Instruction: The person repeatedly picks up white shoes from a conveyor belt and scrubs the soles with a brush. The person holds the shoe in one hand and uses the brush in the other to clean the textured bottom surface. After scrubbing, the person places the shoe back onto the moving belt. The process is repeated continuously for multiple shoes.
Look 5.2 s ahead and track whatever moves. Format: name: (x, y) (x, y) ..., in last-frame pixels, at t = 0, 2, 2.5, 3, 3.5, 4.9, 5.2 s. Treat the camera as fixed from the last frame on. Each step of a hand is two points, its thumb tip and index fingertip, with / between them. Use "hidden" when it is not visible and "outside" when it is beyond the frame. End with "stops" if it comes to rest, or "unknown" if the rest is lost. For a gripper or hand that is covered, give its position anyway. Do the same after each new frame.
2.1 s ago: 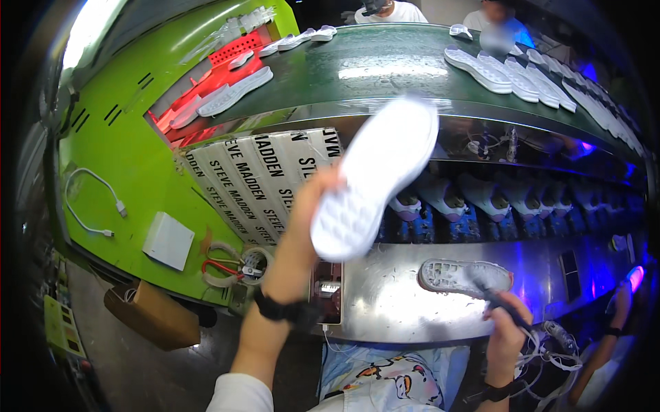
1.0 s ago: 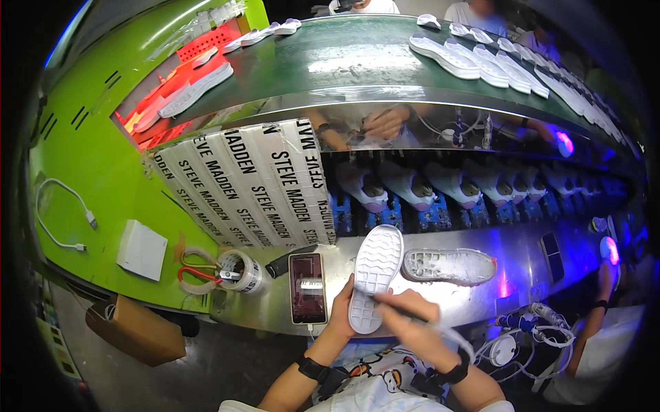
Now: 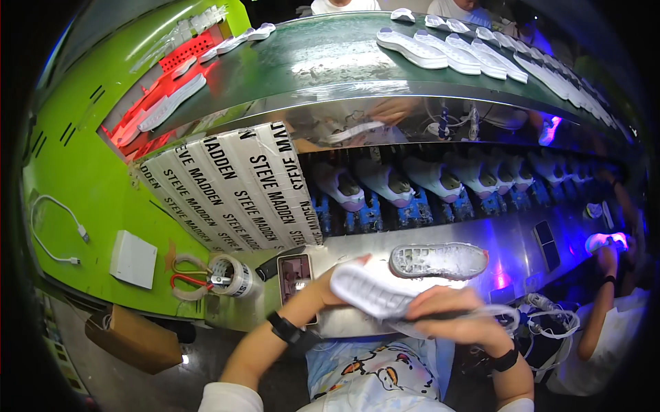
black brush with hose: (433, 316) (468, 302) (486, 300) (493, 283) (466, 313) (448, 312) (409, 312)
white shoe sole: (384, 300) (395, 301) (243, 86) (200, 80) stops
white shoe sole: (410, 48) (410, 48) (410, 48) (391, 47) (355, 233) (410, 301) (394, 288)
left hand: (367, 261)/(391, 273) (405, 286)/(407, 294) (259, 91)/(300, 74) (382, 36)/(359, 37) (323, 239)/(367, 236) (373, 276)/(404, 280) (375, 283)/(406, 273)
right hand: (422, 326)/(412, 313) (464, 297)/(458, 305) (520, 301)/(489, 303) (490, 293)/(493, 274) (449, 323)/(447, 306) (445, 326)/(439, 312) (406, 319)/(403, 305)

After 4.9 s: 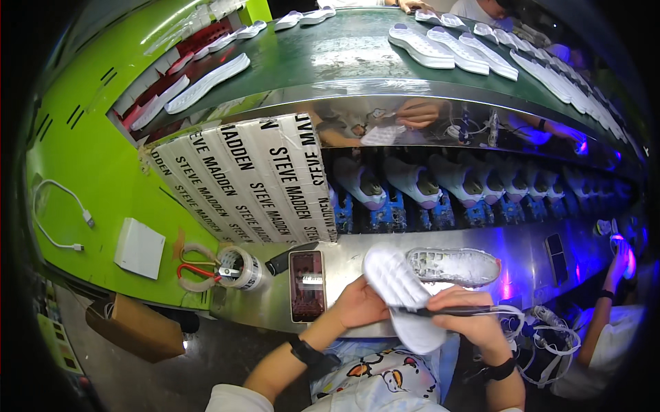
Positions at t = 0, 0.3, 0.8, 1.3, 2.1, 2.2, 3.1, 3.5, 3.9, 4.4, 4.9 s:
black brush with hose: (438, 311) (401, 309) (404, 332) (411, 346) (481, 311) (494, 301) (495, 288) (454, 312) (419, 349) (423, 358) (442, 328)
white shoe sole: (403, 299) (388, 285) (386, 270) (416, 301) (408, 232) (390, 201) (223, 64) stops
white shoe sole: (421, 46) (421, 46) (421, 46) (421, 46) (421, 46) (421, 46) (364, 33) (414, 283) (415, 287) (424, 325) (414, 304)
left hand: (368, 273)/(398, 279) (370, 280)/(401, 272) (368, 263)/(403, 262) (410, 284)/(421, 294) (401, 213)/(433, 218) (381, 173)/(424, 179) (343, 29)/(329, 23) (383, 270)/(414, 275) (387, 282)/(415, 280) (421, 303)/(430, 312) (397, 294)/(428, 293)
right hand: (435, 324)/(429, 310) (397, 316)/(394, 302) (395, 321)/(385, 330) (403, 351)/(398, 348) (506, 315)/(481, 321) (528, 309)/(498, 315) (501, 295)/(498, 278) (446, 314)/(446, 299) (413, 347)/(411, 334) (421, 363)/(411, 355) (437, 330)/(435, 315)

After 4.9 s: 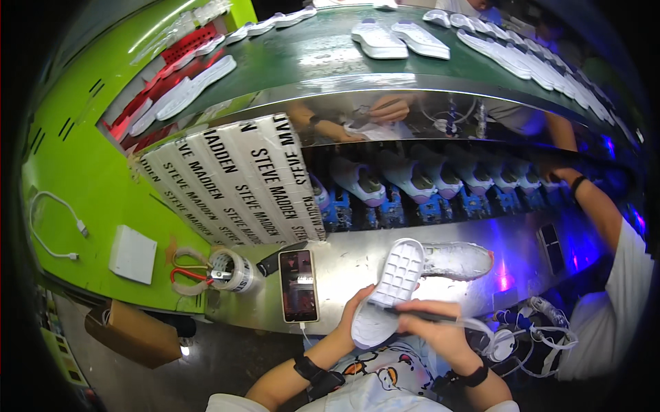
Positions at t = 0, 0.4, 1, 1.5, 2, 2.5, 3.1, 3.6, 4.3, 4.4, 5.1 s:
black brush with hose: (415, 313) (387, 319) (407, 339) (443, 331) (447, 325) (497, 290) (517, 278) (428, 320) (422, 348) (421, 348) (428, 313)
white shoe sole: (389, 293) (379, 275) (405, 288) (404, 304) (415, 277) (226, 57) stops
white shoe sole: (378, 39) (378, 39) (378, 39) (378, 39) (378, 39) (378, 39) (362, 117) (406, 285) (423, 318) (414, 324) (399, 279)
left hand: (372, 284)/(404, 282) (359, 269)/(395, 261) (389, 277)/(414, 279) (419, 289)/(426, 291) (409, 259)/(437, 262) (344, 22)/(330, 28) (327, 120)/(356, 121) (378, 277)/(409, 278) (420, 299)/(429, 308) (421, 305)/(424, 318) (378, 270)/(414, 261)
right hand: (410, 315)/(407, 301) (383, 327)/(380, 315) (400, 338)/(392, 336) (432, 333)/(427, 333) (462, 318)/(449, 320) (527, 286)/(506, 285) (518, 299)/(525, 275) (424, 315)/(422, 302) (422, 355)/(408, 350) (429, 355)/(416, 351) (408, 333)/(405, 322)

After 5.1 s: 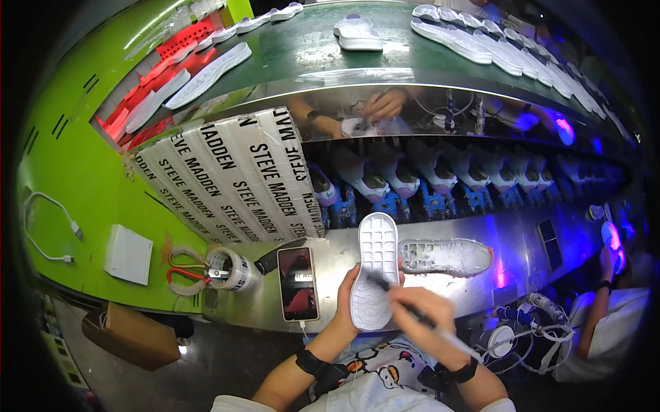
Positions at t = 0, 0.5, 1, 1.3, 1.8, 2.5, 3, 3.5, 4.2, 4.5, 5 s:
black brush with hose: (404, 303) (402, 325) (407, 338) (434, 330) (508, 285) (506, 285) (432, 323) (431, 334) (452, 281) (438, 304) (432, 312)
white shoe sole: (375, 271) (397, 268) (413, 307) (404, 305) (260, 45) (227, 40) stops
white shoe sole: (358, 34) (358, 34) (358, 34) (358, 34) (358, 34) (378, 82) (409, 281) (424, 285) (403, 274) (393, 269) (410, 263)
left hand: (358, 263)/(393, 254) (377, 261)/(409, 267) (410, 298)/(418, 294) (416, 289)/(414, 297) (312, 72)/(352, 64) (351, 82)/(355, 73) (382, 275)/(411, 273) (404, 266)/(424, 273) (379, 272)/(416, 264) (379, 263)/(408, 253) (386, 259)/(423, 257)
right hand: (386, 322)/(383, 311) (399, 324)/(391, 326) (404, 345)/(402, 338) (433, 331)/(427, 330) (541, 285)/(522, 284) (507, 304)/(509, 285) (424, 320)/(422, 311) (420, 340)/(408, 330) (442, 286)/(441, 270) (420, 305)/(418, 292) (427, 317)/(416, 322)

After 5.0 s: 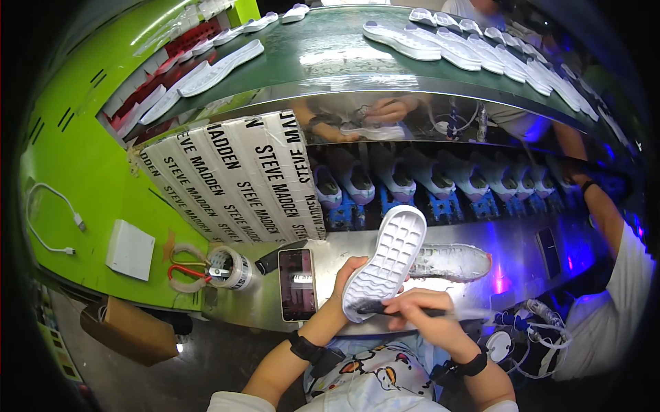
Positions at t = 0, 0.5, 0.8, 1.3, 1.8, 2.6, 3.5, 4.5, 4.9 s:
black brush with hose: (402, 309) (413, 330) (429, 325) (511, 288) (486, 281) (444, 282) (438, 330) (420, 329) (438, 321)
white shoe sole: (386, 264) (414, 295) (402, 294) (387, 143) (246, 40) stops
white shoe sole: (401, 41) (401, 41) (401, 41) (401, 41) (393, 39) (407, 289) (417, 295) (400, 255) (423, 257)
left hand: (362, 259)/(400, 258) (408, 280)/(421, 287) (408, 281)/(411, 289) (365, 138)/(410, 141) (391, 37)/(378, 39) (379, 279)/(409, 281) (407, 268)/(414, 286) (377, 248)/(413, 242) (403, 245)/(436, 251)
right hand: (398, 314)/(387, 319) (409, 336)/(404, 333) (430, 327)/(424, 328) (539, 292)/(508, 292) (483, 287)/(487, 269) (433, 297)/(435, 284) (423, 340)/(409, 332) (411, 329)/(406, 320) (430, 319)/(423, 321)

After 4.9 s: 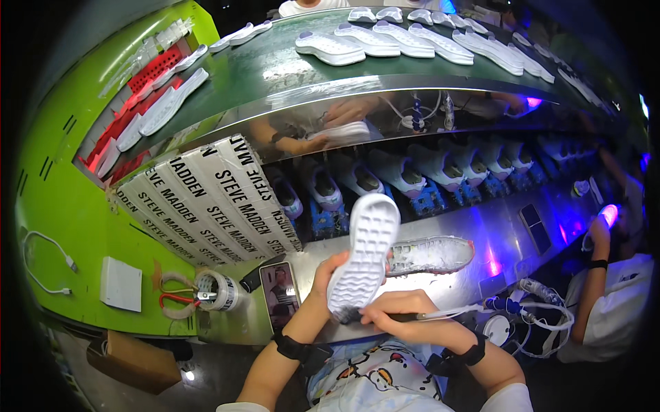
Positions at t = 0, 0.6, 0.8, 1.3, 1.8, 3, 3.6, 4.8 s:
black brush with hose: (384, 317) (417, 317) (420, 304) (428, 279) (414, 260) (419, 304) (483, 256) (423, 288)
white shoe sole: (364, 257) (382, 290) (382, 290) (367, 278) (369, 296) (345, 279) (180, 83) (180, 83)
white shoe sole: (330, 48) (330, 48) (330, 48) (330, 48) (330, 48) (330, 48) (330, 48) (395, 293)
left hand: (345, 249)/(384, 249) (394, 275)/(390, 285) (392, 279)/(387, 289) (352, 268)/(384, 260) (355, 288)/(385, 278) (333, 275)/(350, 261) (239, 87)/(274, 68) (367, 286)/(393, 281)
right hand: (374, 316)/(370, 319) (405, 320)/(402, 318) (411, 304)/(408, 310) (442, 268)/(428, 272) (416, 247)/(408, 247) (434, 286)/(415, 296) (519, 250)/(495, 251) (419, 302)/(412, 292)

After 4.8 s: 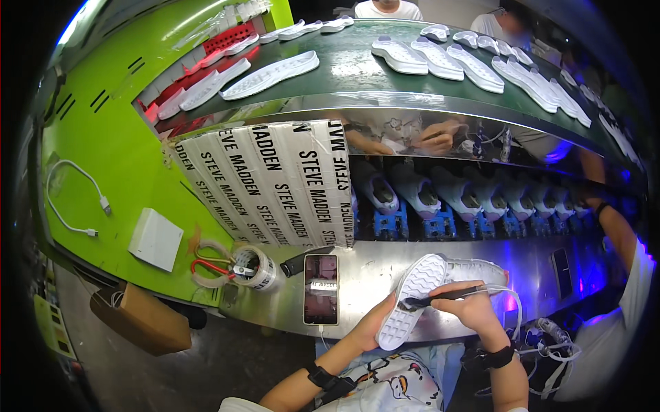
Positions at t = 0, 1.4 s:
black brush with hose: (438, 298) (436, 348)
white shoe sole: (410, 301) (406, 320)
left hand: (387, 290)/(410, 290) (422, 296)/(424, 311)
right hand: (432, 309)/(428, 300) (432, 352)/(424, 345)

